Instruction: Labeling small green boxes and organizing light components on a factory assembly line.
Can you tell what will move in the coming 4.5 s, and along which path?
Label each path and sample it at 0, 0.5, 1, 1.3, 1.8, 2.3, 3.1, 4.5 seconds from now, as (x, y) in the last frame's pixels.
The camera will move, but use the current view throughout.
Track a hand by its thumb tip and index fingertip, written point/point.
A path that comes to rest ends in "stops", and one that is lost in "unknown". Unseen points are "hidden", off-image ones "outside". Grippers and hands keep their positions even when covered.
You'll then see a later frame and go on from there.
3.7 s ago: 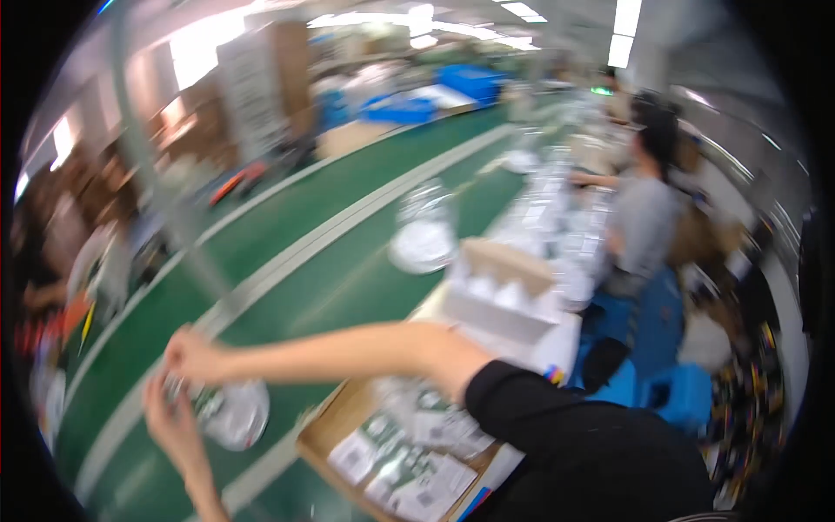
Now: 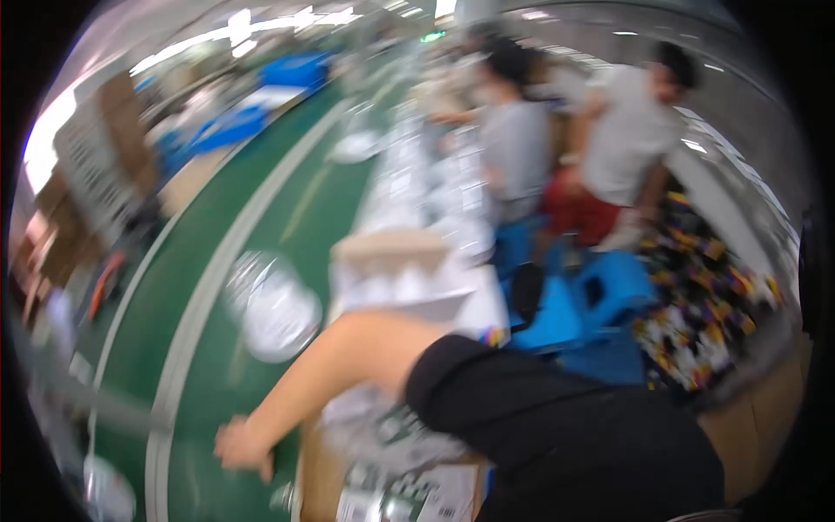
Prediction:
green and white folded hang tag: hidden hidden hidden hidden (449, 481) (449, 481) (436, 484) (502, 517)
right hand: (275, 471)/(236, 457) (253, 475)/(221, 467) (255, 500)/(215, 483) (226, 512)/(205, 498) outside (519, 424)/(510, 425) (514, 442)/(503, 447) (490, 462)/(477, 489)

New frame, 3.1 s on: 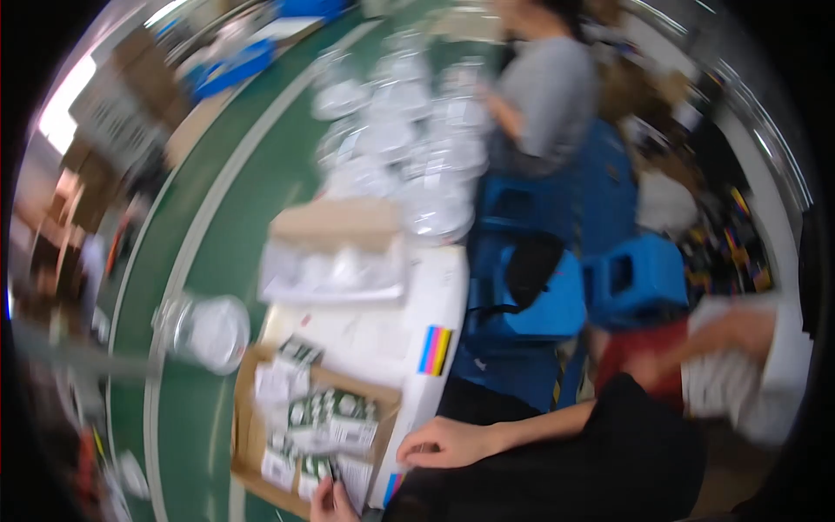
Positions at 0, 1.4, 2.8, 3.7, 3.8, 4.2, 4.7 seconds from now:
green and white folded hang tag: (317, 475) outside (393, 515) outside outside (362, 490) (356, 500)
left hand: (332, 482)/(323, 476) (353, 519)/(358, 488) (411, 493)/(397, 483) (333, 517)/(319, 509) (345, 501)/(330, 493) (377, 463)/(367, 456) (363, 470)/(352, 460)
right hand: (412, 458)/(403, 458) (381, 469)/(361, 488) (288, 442)/(278, 435) (246, 459)/(252, 457) (296, 473)/(297, 470) (351, 434)/(352, 434) (358, 458)/(351, 461)

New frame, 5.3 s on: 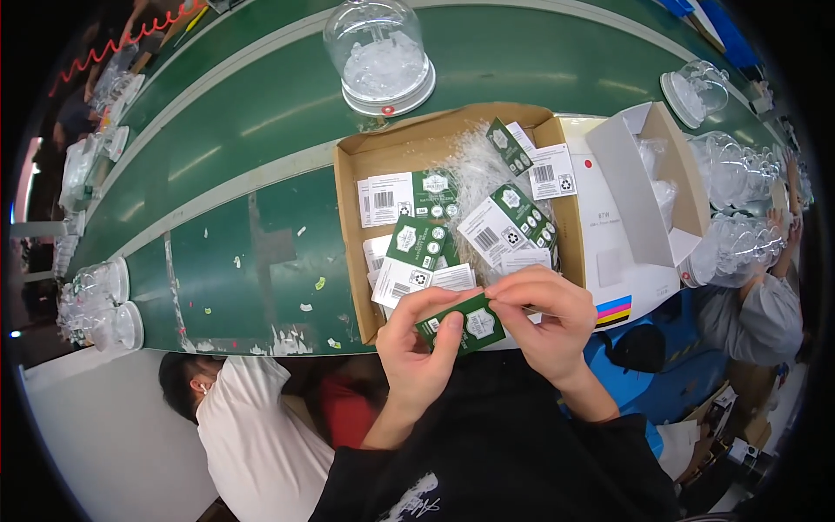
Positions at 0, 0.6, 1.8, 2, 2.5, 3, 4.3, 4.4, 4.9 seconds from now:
green and white folded hang tag: (463, 326) (521, 326) (418, 428) (430, 378) (412, 358) (478, 348) (462, 359) (468, 360) (465, 344)
left hand: (459, 314)/(451, 292) (476, 297)/(511, 275) (401, 411)/(403, 411) (421, 354)/(421, 352) (411, 329)/(415, 336) (448, 321)/(453, 322) (445, 348)/(452, 335) (448, 345)/(458, 333) (455, 350)/(451, 336)
right hand: (495, 303)/(499, 296) (539, 300)/(543, 293) (409, 410)/(398, 412) (418, 353)/(410, 349) (428, 344)/(424, 340) (482, 314)/(478, 313) (479, 339)/(458, 328) (484, 333)/(464, 321) (481, 341)/(469, 331)

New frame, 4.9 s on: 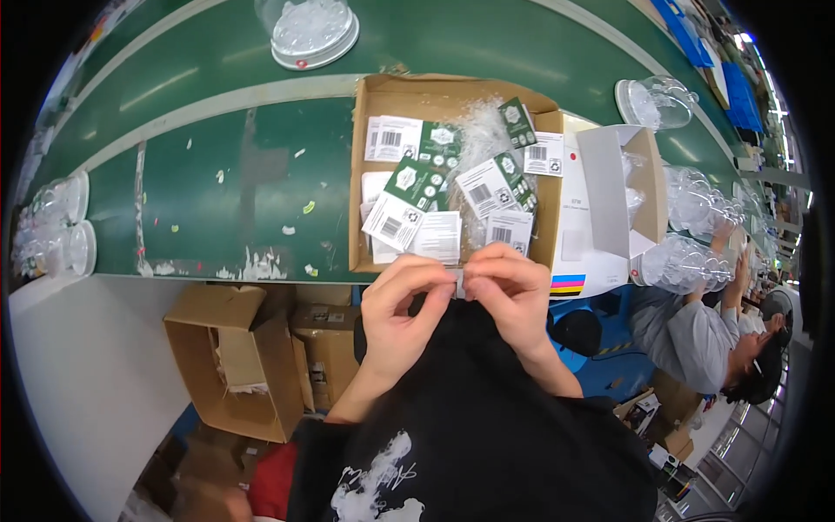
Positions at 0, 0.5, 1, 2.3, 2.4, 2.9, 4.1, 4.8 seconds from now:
clear dome lamp with white base: (309, 26) (309, 26) (309, 26) (309, 26) (309, 26) (309, 26) (309, 26) (183, 21)
green and white folded hang tag: (457, 283) (442, 261) (444, 260) (229, 20) (219, 14) (215, 23) hidden hidden
left hand: (446, 287)/(448, 273) (443, 289)/(429, 263) (441, 295)/(428, 270) (223, 8)/outside (216, 0)/outside (212, 11)/outside (213, 7)/outside (198, 15)/(191, 5)
right hand: (470, 282)/(463, 271) (458, 286)/(449, 275) (457, 294)/(456, 285) outside outside outside (216, 4)/(229, 5) (290, 9)/(292, 1)

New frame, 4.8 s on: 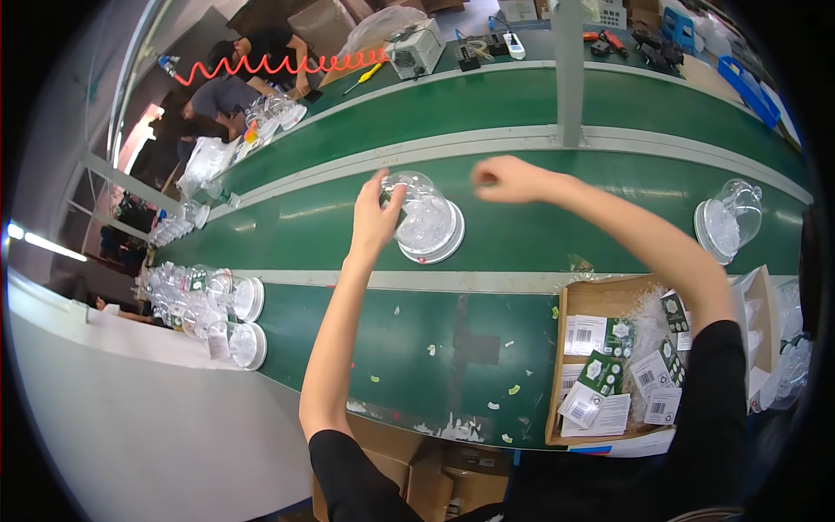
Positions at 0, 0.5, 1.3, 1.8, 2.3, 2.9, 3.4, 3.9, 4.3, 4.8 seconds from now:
clear dome lamp with white base: (423, 218) (428, 110) (414, 97) (630, 239) stops
green and white folded hang tag: (591, 389) (591, 389) (591, 389) (591, 389) (587, 384) (617, 440) (643, 415) (640, 440) stops
left hand: (401, 185)/(389, 169) (403, 75)/(395, 73) (415, 107)/(396, 95) (560, 335)/(572, 311) (558, 405)/(572, 381) (596, 443)/(594, 423) (615, 426)/(616, 413) (611, 428)/(623, 406) (628, 434)/(643, 427) (642, 430)/(645, 430)
right hand: (487, 195)/(484, 183) (623, 250)/(625, 189) (597, 243)/(602, 185) (604, 233)/(611, 196) (653, 349)/(653, 333) (637, 330)/(643, 326) (684, 413)/(680, 421) (656, 463)/(657, 453) (704, 403)/(689, 412) (694, 414)/(683, 407)

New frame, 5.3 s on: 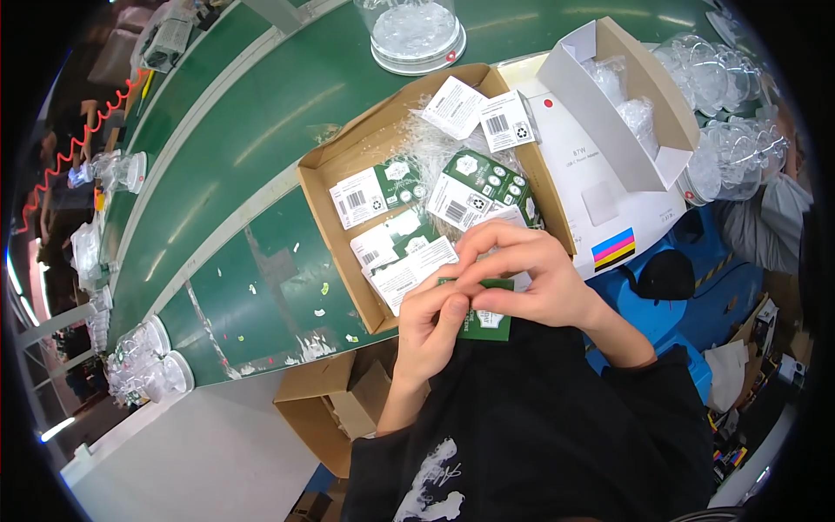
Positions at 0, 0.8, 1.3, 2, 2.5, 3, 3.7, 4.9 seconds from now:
green and white folded hang tag: (480, 311) (461, 285) (460, 280) (474, 319) (484, 327) (479, 324) (464, 309) (400, 265)
left hand: (462, 295)/(482, 292) (451, 280)/(441, 252) (453, 281)/(445, 257) (460, 279)/(465, 261) (461, 280)/(461, 272) (433, 285)/(434, 276) (454, 285)/(452, 276) (404, 239)/(399, 234)
right hand: (480, 305)/(468, 277) (493, 252)/(496, 244) (487, 253)/(494, 243) (477, 277)/(478, 265) (507, 291)/(500, 277) (481, 283)/(476, 276) (476, 285)/(466, 270) (427, 235)/(416, 227)

